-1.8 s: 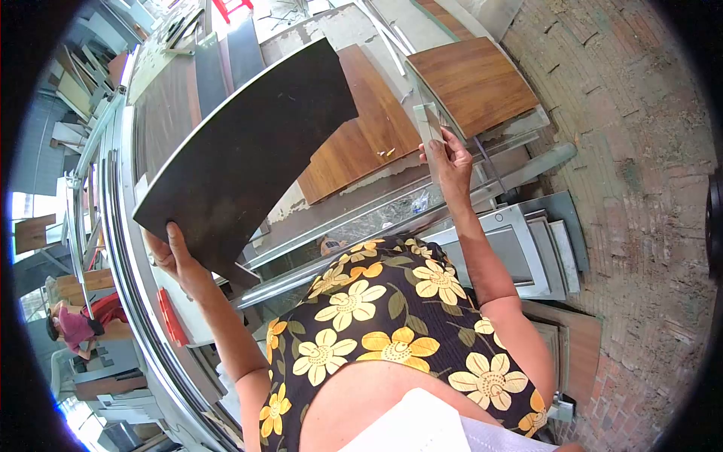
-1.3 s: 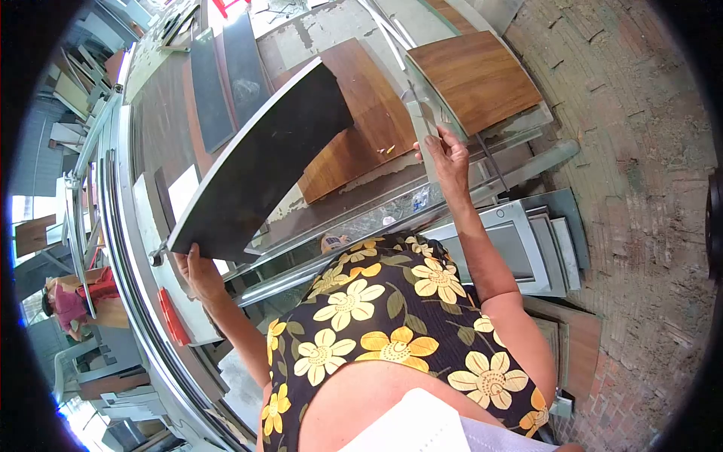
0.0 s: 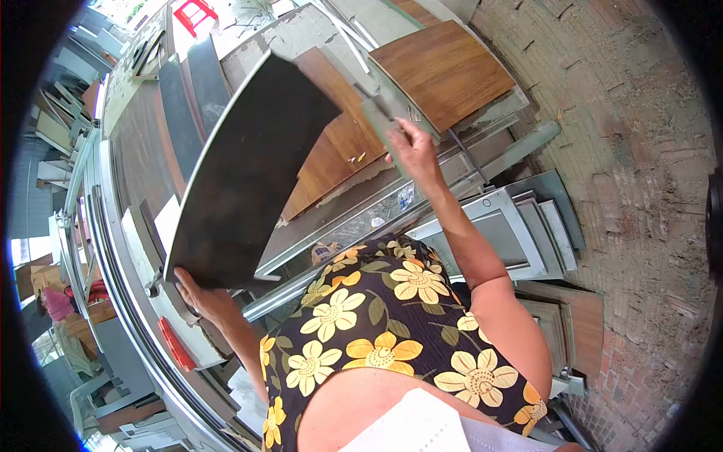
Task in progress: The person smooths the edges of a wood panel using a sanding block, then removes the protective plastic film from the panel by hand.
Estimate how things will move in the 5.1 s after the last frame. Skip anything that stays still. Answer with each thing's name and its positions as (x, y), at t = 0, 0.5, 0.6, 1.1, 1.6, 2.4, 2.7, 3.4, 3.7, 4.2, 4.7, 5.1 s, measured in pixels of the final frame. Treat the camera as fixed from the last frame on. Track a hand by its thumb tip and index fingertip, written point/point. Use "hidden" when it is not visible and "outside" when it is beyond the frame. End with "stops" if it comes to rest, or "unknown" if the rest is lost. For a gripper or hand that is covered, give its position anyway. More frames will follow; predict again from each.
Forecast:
wide notched dark grey panel: (243, 175) (375, 92) (393, 91) (421, 76) stops
long narrow dark grey panel: (208, 81) (208, 81) (208, 81) (208, 81) (208, 81) (169, 139) (148, 199) (179, 297) (168, 317) (160, 330) (173, 320) (174, 318)
green sanding block with metal blade: (382, 127) (501, 146) (511, 155) (506, 168) (374, 165) (362, 177) (357, 165) (271, 185) (270, 244) (263, 269) (265, 213) (269, 160)
left hand: (186, 273)/(182, 263) (296, 107)/(301, 107) (324, 93)/(328, 96) (361, 82)/(356, 93) (243, 173)/(222, 169) (246, 158)/(213, 156) (242, 217)/(217, 204) (258, 328)/(262, 294) (248, 332)/(256, 300) (252, 331)/(249, 301) (259, 321)/(252, 308) (253, 333)/(253, 321)
right hand: (389, 132)/(389, 123) (511, 146)/(501, 141) (519, 156)/(510, 150) (513, 167)/(505, 165) (371, 186)/(379, 173) (363, 202)/(368, 175) (353, 193)/(361, 175) (279, 212)/(274, 181) (290, 250)/(263, 228) (285, 265)/(257, 257) (286, 214)/(258, 201) (288, 164)/(263, 149)

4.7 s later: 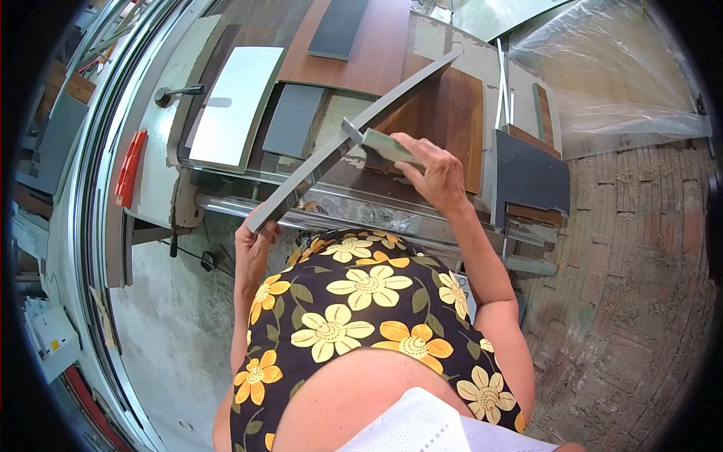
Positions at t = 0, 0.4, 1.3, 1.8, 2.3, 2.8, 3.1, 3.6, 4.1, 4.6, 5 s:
long narrow dark grey panel: (348, 140) (343, 138) (338, 136) (343, 150) (354, 169) (351, 165) (359, 158) (358, 158) (361, 155) (360, 161) (372, 160)
green sanding block with metal blade: (390, 148) (425, 120) (474, 89) (438, 126) (441, 150) (420, 144) (387, 179) (426, 152) (479, 126) (490, 123) (419, 193)
left hand: (273, 222)/(274, 205) (254, 228)/(259, 217) (237, 225)/(244, 215) (222, 218)/(242, 200) (255, 221)/(264, 210) (260, 233)/(257, 204) (260, 235)/(259, 201) (258, 234)/(258, 200) (253, 233)/(255, 202) (254, 236)/(260, 206) (253, 238)/(279, 215)
right hand: (403, 165)/(399, 136) (432, 135)/(433, 109) (475, 99)/(483, 81) (444, 122)/(433, 118) (439, 147)/(424, 143) (421, 166)/(436, 133) (407, 201)/(401, 162) (439, 172)/(439, 139) (484, 143)/(490, 117) (491, 141)/(502, 112) (440, 218)/(436, 176)

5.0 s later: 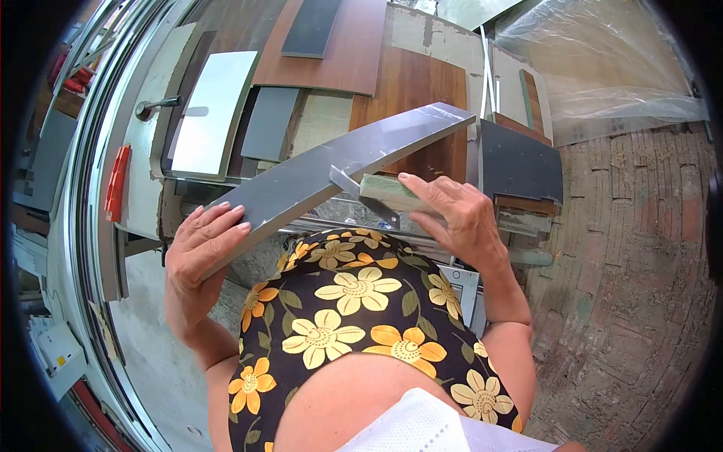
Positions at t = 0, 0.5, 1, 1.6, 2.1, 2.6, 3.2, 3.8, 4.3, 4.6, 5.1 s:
long narrow dark grey panel: (333, 165) (336, 165) (335, 165) (336, 164) (337, 159) (338, 157) (317, 153) (326, 152) (328, 159) (331, 167) (310, 169)
green sanding block with metal blade: (392, 193) (438, 173) (463, 156) (475, 149) (473, 152) (499, 138) (463, 154) (458, 158) (446, 172) (444, 174) (440, 167)
left hand: (226, 250)/(246, 227) (223, 250)/(245, 224) (223, 248)/(242, 225) (221, 249)/(240, 224) (221, 246)/(238, 222) (216, 238)/(237, 218) (192, 224)/(196, 181) (211, 218)/(205, 192) (218, 222)/(198, 190) (219, 208)/(218, 205) (181, 224)/(177, 213)
right hand: (416, 218)/(408, 175) (450, 197)/(451, 157) (469, 174)/(473, 143) (480, 168)/(486, 140) (476, 168)/(481, 141) (499, 153)/(509, 132) (462, 170)/(472, 145) (457, 176)/(467, 152) (445, 188)/(459, 167) (442, 191)/(453, 177) (437, 182)/(448, 164)

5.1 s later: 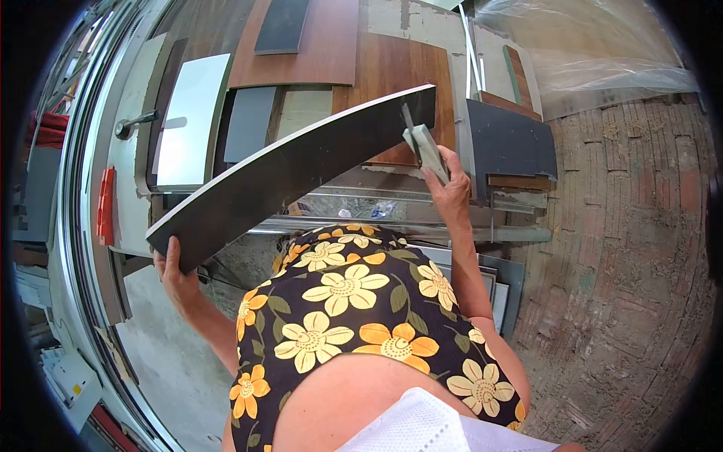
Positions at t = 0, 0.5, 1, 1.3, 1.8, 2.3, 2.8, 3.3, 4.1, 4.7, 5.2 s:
long narrow dark grey panel: (294, 167) (292, 177) (294, 176) (293, 176) (292, 174) (288, 178) (290, 199) (296, 190) (291, 190) (312, 129) (328, 131)
green sanding block with metal blade: (427, 153) (414, 158) (461, 135) (476, 131) (438, 128) (450, 120) (380, 191) (436, 158) (480, 130) (409, 150) (314, 211)
left hand: (171, 240)/(166, 229) (162, 271)/(151, 256) (163, 270)/(150, 254) (162, 266)/(152, 253) (163, 257)/(157, 247) (164, 260)/(156, 245) (189, 306)/(168, 261) (191, 300)/(169, 256) (184, 291)/(166, 252) (266, 203)/(247, 175) (285, 205)/(268, 178)
right hand: (426, 168)/(435, 149) (419, 177)/(418, 143) (459, 149)/(464, 124) (472, 143)/(480, 120) (437, 143)/(443, 118) (452, 135)/(462, 112) (410, 211)/(398, 171) (445, 172)/(445, 138) (487, 144)/(492, 124) (440, 162)/(447, 123) (366, 218)/(345, 184)

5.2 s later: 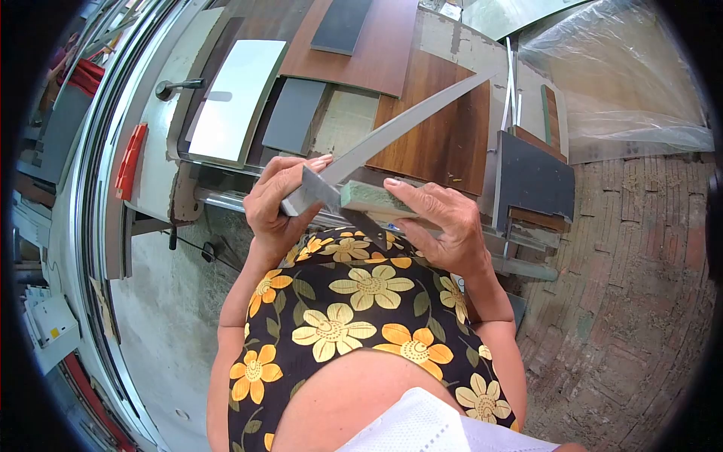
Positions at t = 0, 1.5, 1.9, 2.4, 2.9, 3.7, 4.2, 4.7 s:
long narrow dark grey panel: (386, 136) (394, 116) (434, 135) (365, 100) (362, 106) (529, 181) stops
green sanding block with metal blade: (380, 202) (516, 171) (556, 207) (504, 138) (480, 108) stops
left hand: (329, 196)/(322, 166) (269, 147)/(272, 142) (308, 137)/(315, 137) (223, 166)/(234, 161) (222, 184)/(235, 179) (404, 163)/(412, 142) (459, 206)/(464, 190) (457, 203)/(454, 193)
right hand: (404, 224)/(394, 187) (495, 171)/(495, 162) (539, 215)/(553, 203) (489, 153)/(500, 137) (503, 102)/(477, 92) (636, 256)/(633, 182) (632, 244)/(627, 170) (632, 246)/(626, 169)

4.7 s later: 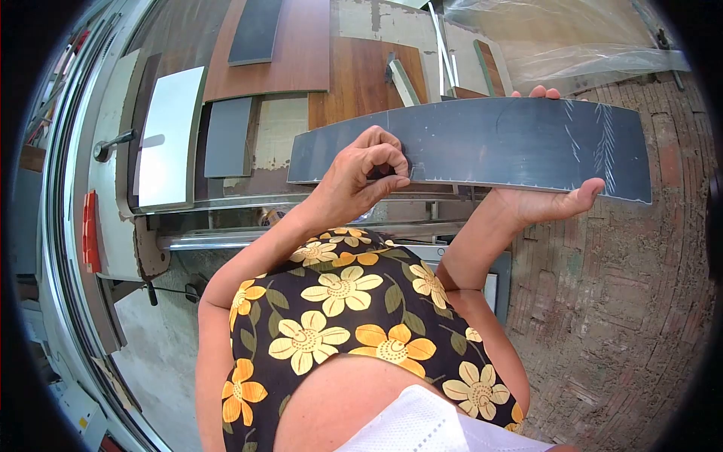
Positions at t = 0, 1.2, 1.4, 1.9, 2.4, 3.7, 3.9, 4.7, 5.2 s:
clear protective plastic film: hidden hidden hidden hidden hidden hidden (407, 174) (393, 167) (389, 165)
left hand: (406, 185)/(400, 176) (405, 185)/(400, 174) (405, 186)/(398, 181) (400, 183)/(392, 174) (400, 186)/(393, 182) (404, 185)/(397, 169) (404, 180)/(396, 169) (380, 163)/(374, 165) (370, 165)/(368, 162)

